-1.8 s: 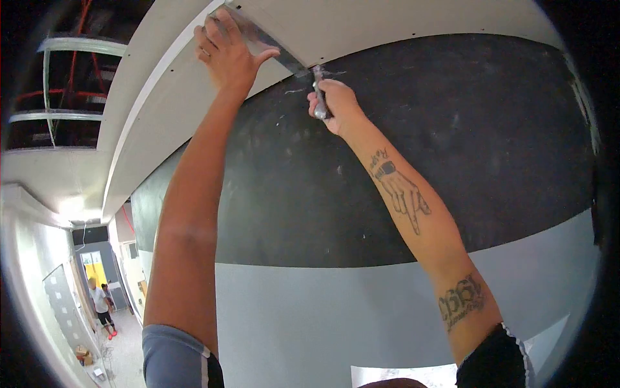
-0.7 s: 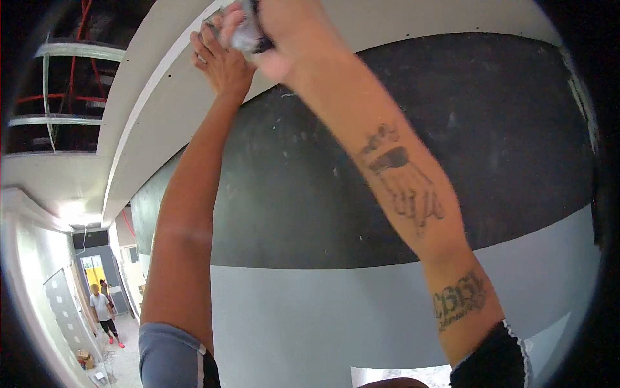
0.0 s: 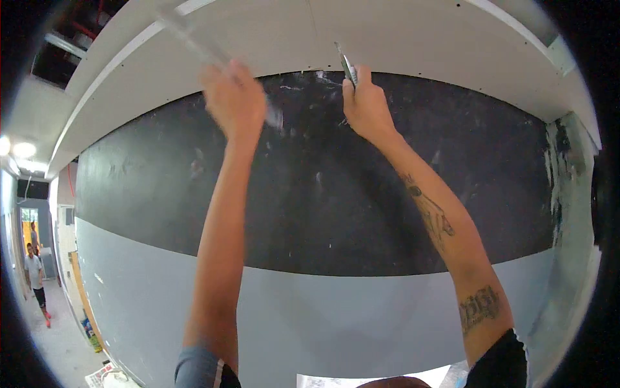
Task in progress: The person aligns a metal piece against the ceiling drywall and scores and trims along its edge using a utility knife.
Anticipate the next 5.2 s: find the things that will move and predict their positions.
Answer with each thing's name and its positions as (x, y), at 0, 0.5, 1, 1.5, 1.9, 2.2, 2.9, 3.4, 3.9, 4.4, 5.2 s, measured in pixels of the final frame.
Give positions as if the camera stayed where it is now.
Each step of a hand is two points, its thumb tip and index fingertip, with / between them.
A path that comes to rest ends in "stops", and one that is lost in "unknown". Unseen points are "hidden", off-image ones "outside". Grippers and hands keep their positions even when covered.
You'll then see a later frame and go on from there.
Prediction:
metal channel strip: (219, 64) (235, 207) (230, 208) (230, 208) (230, 207) (230, 208) (231, 210) (231, 211) (231, 212) (230, 212) (294, 29)
silver utility knife: (348, 70) (351, 93) (320, 41) (296, 11) (304, 33) (308, 42) (304, 98) (296, 89) (298, 66) (348, 125) (382, 130)
left hand: (239, 61)/(217, 62) (238, 214)/(219, 199) (237, 217)/(216, 203) (237, 216)/(216, 203) (234, 215)/(216, 202) (236, 216)/(214, 202) (237, 215)/(217, 201) (238, 216)/(220, 203) (239, 214)/(220, 202) (237, 214)/(217, 203) (317, 30)/(289, 20)
right hand: (345, 80)/(355, 71) (348, 83)/(350, 80) (313, 50)/(326, 34) (292, 29)/(302, 15) (299, 47)/(310, 35) (304, 59)/(313, 47) (308, 79)/(302, 80) (308, 74)/(309, 73) (313, 59)/(306, 56) (342, 102)/(339, 106) (384, 108)/(372, 107)

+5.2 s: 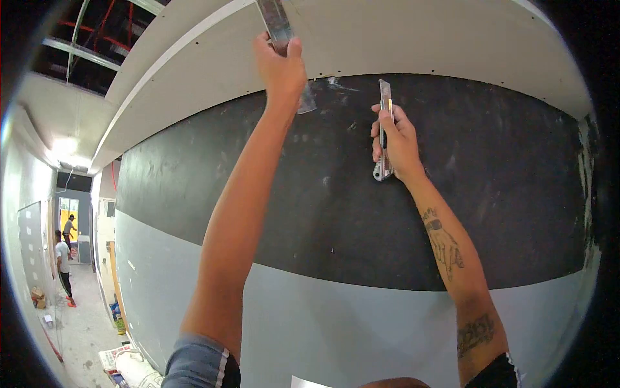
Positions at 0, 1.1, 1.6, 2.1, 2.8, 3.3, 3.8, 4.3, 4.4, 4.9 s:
metal channel strip: (283, 41) (315, 42) (314, 43) (314, 41) (310, 33) stops
silver utility knife: (385, 131) (384, 132) (383, 133) (383, 134) (383, 132) (360, 121) (329, 100) (332, 97) (332, 99) (324, 83)
left hand: (302, 39)/(278, 33) (346, 43)/(306, 39) (333, 38)/(299, 41) (333, 40)/(301, 43) (335, 41)/(305, 43) (337, 45)/(308, 52) (334, 49)/(306, 48) (326, 52)/(305, 49) stops
right hand: (383, 108)/(373, 108) (382, 110)/(373, 109) (381, 110)/(372, 110) (381, 110)/(372, 110) (381, 110)/(373, 108) (360, 98)/(353, 100) (338, 83)/(336, 82) (342, 83)/(340, 80) (342, 83)/(341, 81) (339, 70)/(340, 66)

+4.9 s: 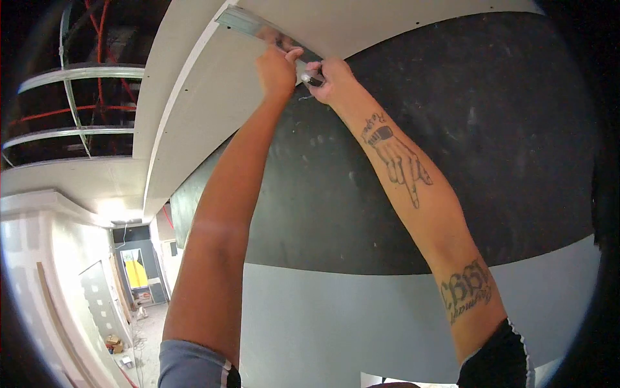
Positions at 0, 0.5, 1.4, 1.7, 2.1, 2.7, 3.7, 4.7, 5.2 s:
silver utility knife: (313, 79) (356, 99) (293, 51) (294, 47) (359, 93) (322, 67) (304, 54) (443, 87) hidden
right hand: (321, 60)/(319, 56) (353, 76)/(347, 77) (300, 49)/(301, 41) (309, 51)/(308, 46) (351, 70)/(349, 78) (322, 52)/(317, 51) (310, 39)/(304, 39) (431, 58)/(424, 67) unknown

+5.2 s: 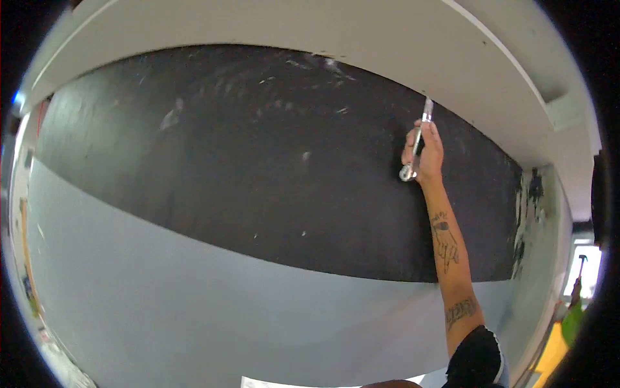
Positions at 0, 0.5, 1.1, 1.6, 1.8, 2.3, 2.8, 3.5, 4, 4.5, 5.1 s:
silver utility knife: hidden hidden outside outside outside outside outside (212, 326) (221, 329) (230, 331) (227, 330)

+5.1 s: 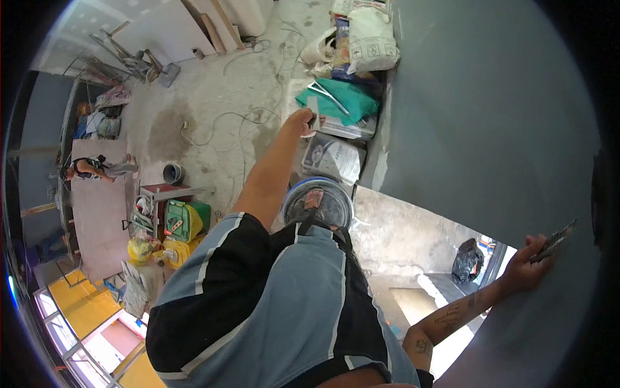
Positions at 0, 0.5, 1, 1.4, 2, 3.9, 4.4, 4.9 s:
metal channel strip: (313, 113) (276, 217) hidden hidden hidden hidden (312, 186) (296, 199)
silver utility knife: (550, 243) (541, 249) (522, 270) (526, 252) (527, 233) hidden (444, 214) (380, 254)
left hand: (313, 114)/(319, 113) (283, 214)/(289, 217) (529, 299)/(542, 281) (528, 273)/(539, 254) (524, 262)/(532, 243) unknown
right hand: (542, 236)/(545, 234) (538, 237)/(543, 236) (517, 271)/(536, 263) (519, 258)/(532, 248) (519, 241)/(529, 236) unknown

